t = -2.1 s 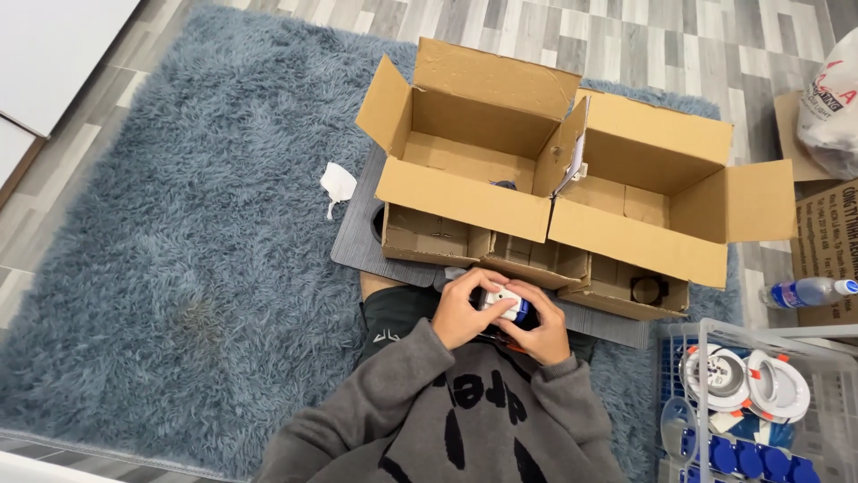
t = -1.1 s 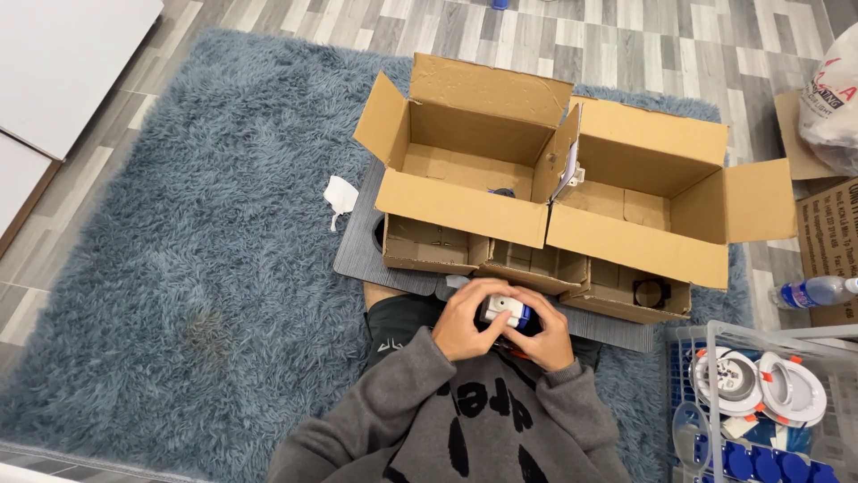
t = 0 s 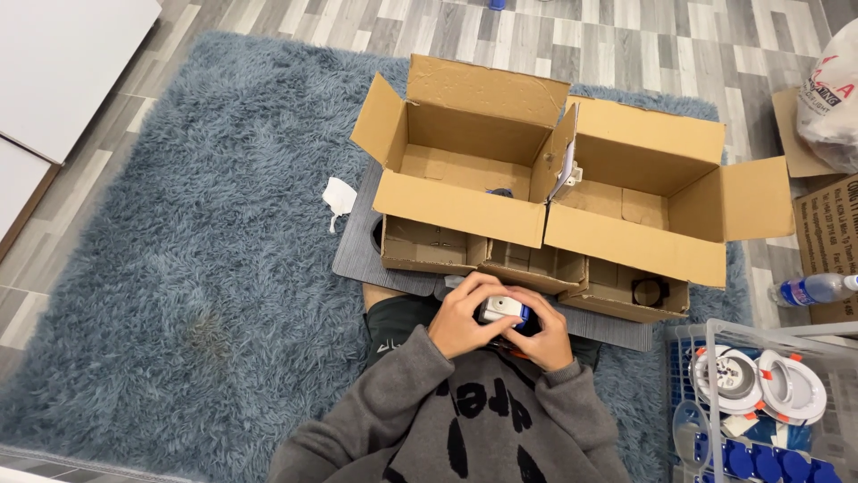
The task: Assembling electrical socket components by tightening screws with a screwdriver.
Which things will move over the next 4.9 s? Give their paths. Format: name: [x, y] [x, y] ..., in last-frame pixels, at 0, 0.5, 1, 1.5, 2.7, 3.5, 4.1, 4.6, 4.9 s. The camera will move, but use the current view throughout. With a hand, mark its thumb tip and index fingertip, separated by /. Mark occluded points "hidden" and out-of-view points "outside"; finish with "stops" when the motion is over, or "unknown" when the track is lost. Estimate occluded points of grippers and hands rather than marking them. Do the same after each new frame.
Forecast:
left hand: [514, 316]/[509, 295] [511, 311]/[506, 296] [505, 311]/[509, 300] [502, 309]/[513, 300] [505, 307]/[498, 304] [514, 288]/[517, 279] [531, 271]/[528, 268] [527, 306]/[528, 298] [524, 323]/[525, 301]

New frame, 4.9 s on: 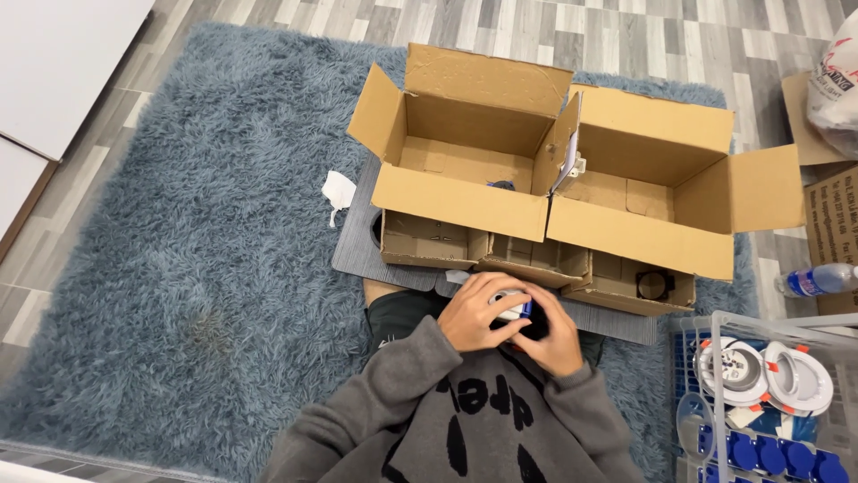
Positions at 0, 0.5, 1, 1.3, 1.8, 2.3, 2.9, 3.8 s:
orange-handled screwdriver: hidden [525, 352] [533, 354] [602, 365] [621, 351] [611, 353] [612, 348] [604, 347]
right hand: [507, 326]/[526, 288] [521, 359]/[519, 342] [535, 370]/[537, 349] [646, 387]/[637, 366] [677, 372]/[675, 360] [665, 369]/[665, 358] [667, 364]/[662, 353] [642, 374]/[645, 354]

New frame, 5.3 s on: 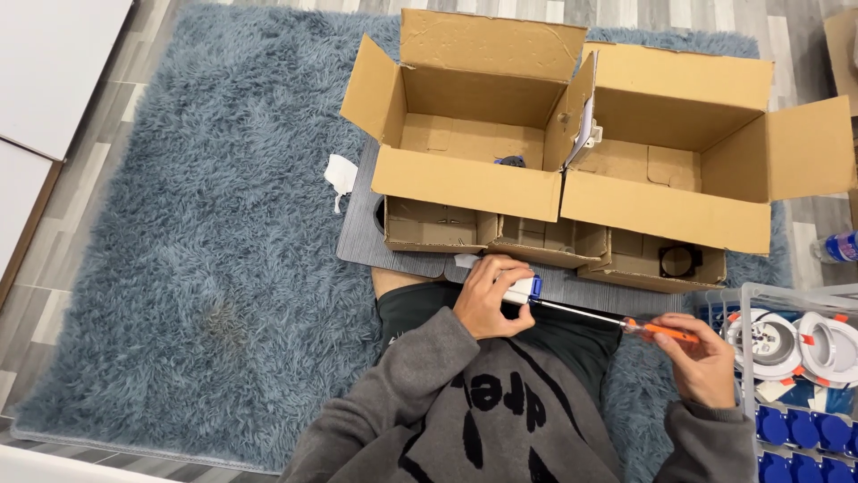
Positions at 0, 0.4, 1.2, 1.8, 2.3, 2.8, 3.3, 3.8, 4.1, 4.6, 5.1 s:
orange-handled screwdriver: [617, 322] [617, 325] [617, 325] [617, 325] [618, 327] [618, 327] [619, 328] [623, 328] [628, 328] [633, 326] [637, 321]
left hand: [524, 303]/[529, 273] [524, 302]/[529, 273] [525, 303]/[530, 273] [524, 302]/[528, 272] [524, 304]/[529, 274] [524, 306]/[529, 276] [526, 307]/[529, 276] [530, 307]/[531, 276] [534, 303]/[546, 290] [499, 268]/[505, 261] [519, 300]/[515, 283]
right hand: [660, 340]/[664, 324] [660, 332]/[657, 320] [670, 325]/[651, 320] [661, 330]/[652, 321] [664, 333]/[654, 328] [665, 330]/[652, 328] [664, 333]/[650, 329] [665, 354]/[669, 338] [670, 353]/[674, 339] [676, 353]/[682, 339] [678, 353]/[683, 333]

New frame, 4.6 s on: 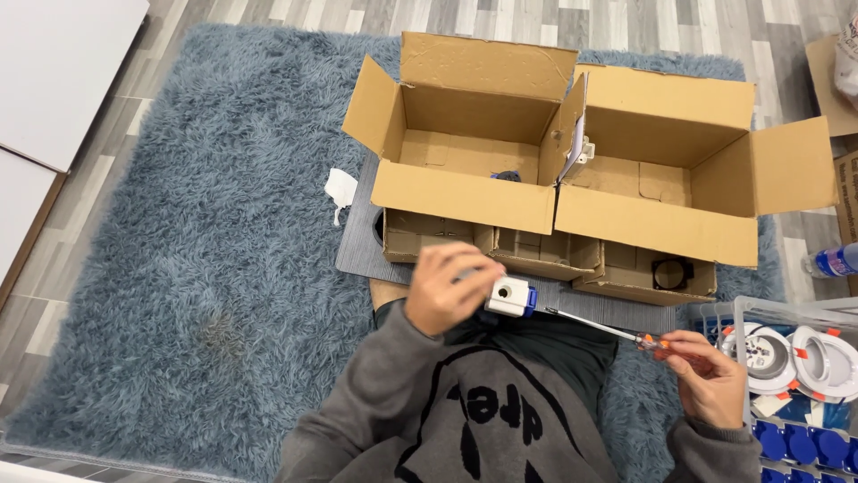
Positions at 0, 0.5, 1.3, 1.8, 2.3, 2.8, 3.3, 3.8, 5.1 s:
left hand: [495, 275]/[501, 268] [514, 306]/[510, 290] [521, 315]/[535, 282] [516, 316]/[534, 292] [532, 311]/[534, 288] [530, 311]/[534, 297] stops
right hand: [670, 362]/[675, 347] [671, 362]/[676, 342] [698, 352]/[690, 338] [691, 355]/[685, 344] [685, 349]/[681, 341] [664, 346]/[655, 342] [673, 345]/[648, 342] [658, 360]/[656, 333] [665, 343]/[648, 342]

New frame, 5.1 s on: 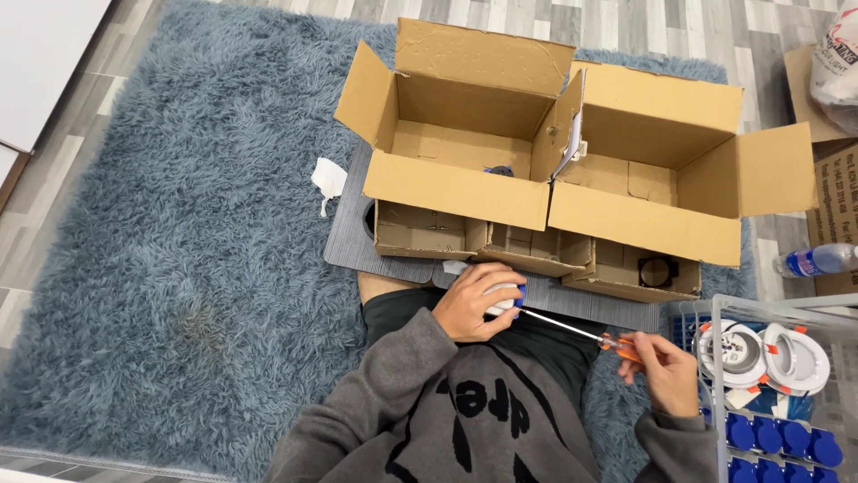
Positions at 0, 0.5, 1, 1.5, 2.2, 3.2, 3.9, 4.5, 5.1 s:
orange-handled screwdriver: [594, 337] [595, 336] [596, 338] [596, 336] [595, 338] [604, 336] stops
small metal screw: hidden hidden hidden hidden hidden [522, 306] [445, 227] hidden hidden
left hand: [514, 309]/[519, 296] [513, 308]/[520, 295] [512, 309]/[519, 295] [512, 308]/[517, 296] [507, 311]/[518, 295] [516, 307]/[525, 295] [445, 229]/[439, 228] [516, 315]/[515, 271] [509, 305]/[521, 282]
right hand: [640, 338]/[624, 337] [644, 335]/[624, 334] [640, 345]/[629, 333] [636, 355]/[631, 334] [638, 342]/[629, 336] [646, 358]/[647, 345] [653, 356]/[653, 345] [666, 353]/[659, 336] [670, 354]/[666, 343]

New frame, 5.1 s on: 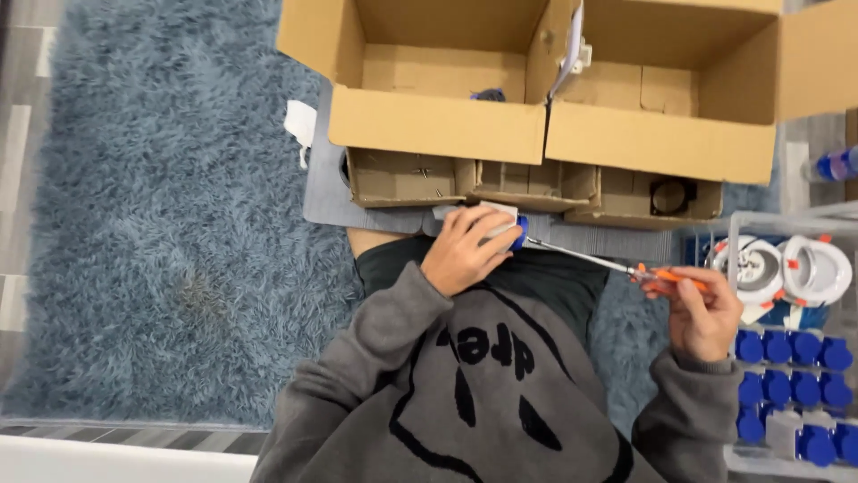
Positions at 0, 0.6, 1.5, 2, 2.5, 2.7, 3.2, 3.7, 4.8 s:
orange-handled screwdriver: [621, 268] [611, 270] [607, 264] [607, 266] [608, 266] [609, 264] [609, 265] [604, 267] [602, 270]
right hand: [686, 284]/[682, 273] [673, 280]/[671, 270] [642, 292]/[652, 271] [650, 284]/[652, 272] [650, 278]/[646, 267] [642, 289]/[656, 252] [643, 287]/[653, 273] [648, 276]/[647, 265] [650, 268]/[634, 270]

